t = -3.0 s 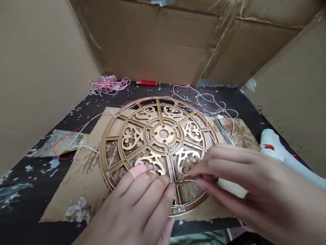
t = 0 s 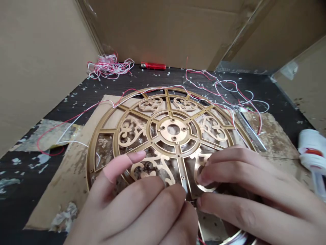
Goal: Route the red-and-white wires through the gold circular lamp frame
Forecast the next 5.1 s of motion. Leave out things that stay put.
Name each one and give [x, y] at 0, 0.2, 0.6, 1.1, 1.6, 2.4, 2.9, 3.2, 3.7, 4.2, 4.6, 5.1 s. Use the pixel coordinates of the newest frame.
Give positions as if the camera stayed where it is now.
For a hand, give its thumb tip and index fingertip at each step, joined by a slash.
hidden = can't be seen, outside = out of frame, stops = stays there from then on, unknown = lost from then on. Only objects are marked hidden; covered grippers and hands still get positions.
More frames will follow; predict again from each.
left hand: [185, 218]/[189, 208] [171, 221]/[177, 216] [196, 240]/[192, 218] [194, 230]/[187, 209] [194, 231]/[186, 210] [198, 241]/[187, 220] [176, 219]/[181, 220] outside/[185, 221] [171, 211]/[184, 214] [173, 227]/[183, 220] outside/[184, 221] [195, 236]/[185, 223]

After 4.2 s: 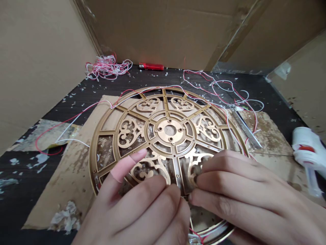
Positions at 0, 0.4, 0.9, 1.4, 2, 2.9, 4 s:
red-and-white wire strand: [186, 196] [186, 196] [187, 196] [188, 197] [188, 198] [187, 198] [198, 197]
left hand: [171, 222]/[181, 216] [194, 242]/[183, 218] [193, 232]/[184, 220] [176, 225]/[188, 209] [171, 216]/[183, 210] [172, 220]/[180, 213] [199, 241]/[192, 217]
right hand: [191, 228]/[183, 197] [213, 203]/[197, 210] [218, 203]/[204, 214] [218, 217]/[191, 211] [197, 237]/[185, 197] [222, 219]/[194, 211] unknown

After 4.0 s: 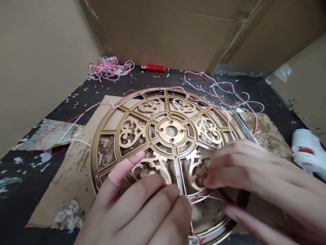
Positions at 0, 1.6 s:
left hand: [199, 241]/[192, 217] [186, 221]/[177, 224]

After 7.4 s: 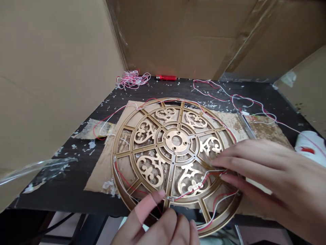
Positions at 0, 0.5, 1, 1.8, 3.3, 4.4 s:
gold circular lamp frame: [176, 150] [173, 143] [170, 139] [179, 141] [188, 142] [187, 144]
red-and-white wire strand: [204, 180] [208, 184] [197, 167] [209, 179] [190, 185] [188, 189]
right hand: [215, 181]/[210, 166] [205, 180]/[207, 164] [201, 172]/[197, 171] [217, 172]/[210, 161] [224, 190]/[198, 197] [195, 208]/[184, 193]

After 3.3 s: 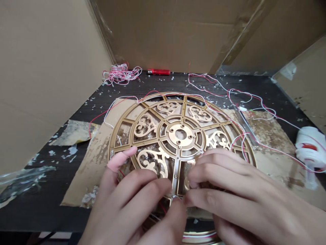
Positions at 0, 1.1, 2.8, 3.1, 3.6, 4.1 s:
red-and-white wire strand: [181, 197] [181, 197] [174, 192] [175, 192] stops
left hand: [166, 194]/[174, 214] [202, 227]/[182, 211] [198, 208]/[182, 195] [153, 195]/[170, 206] [198, 224]/[179, 207] [200, 227]/[179, 210]
right hand: [220, 208]/[191, 210] [188, 221]/[177, 201] [208, 230]/[170, 197] [202, 215]/[174, 196] [206, 219]/[173, 200] [201, 209]/[175, 199]

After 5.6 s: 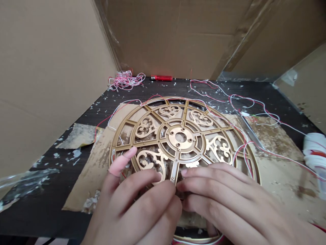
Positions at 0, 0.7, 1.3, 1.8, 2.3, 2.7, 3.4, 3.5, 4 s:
red-and-white wire strand: [181, 198] [180, 197] [180, 198] [180, 198] [180, 199] [194, 202] stops
left hand: [158, 189]/[174, 202] [162, 201]/[171, 217] [173, 210]/[177, 215] [200, 233]/[184, 215] [204, 237]/[187, 214] [187, 215]/[182, 216] [184, 215]/[185, 206] [202, 238]/[187, 213] [210, 243]/[191, 209]
right hand: [204, 206]/[182, 202] [207, 213]/[179, 204] [203, 212]/[179, 202] [182, 224]/[176, 200] [203, 207]/[180, 203] [183, 223]/[180, 196] [199, 194]/[200, 197] [206, 187]/[204, 201] [208, 190]/[208, 205]

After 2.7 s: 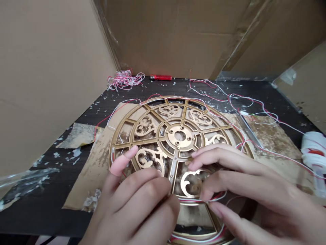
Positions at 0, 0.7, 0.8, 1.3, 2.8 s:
left hand: [186, 213]/[181, 213] [182, 213]/[184, 204] [200, 235]/[186, 211] [208, 240]/[190, 207] [171, 204]/[172, 203]
right hand: [182, 221]/[180, 195] [198, 192]/[199, 195] [205, 185]/[203, 199] [206, 188]/[206, 203] [199, 203]/[199, 200]

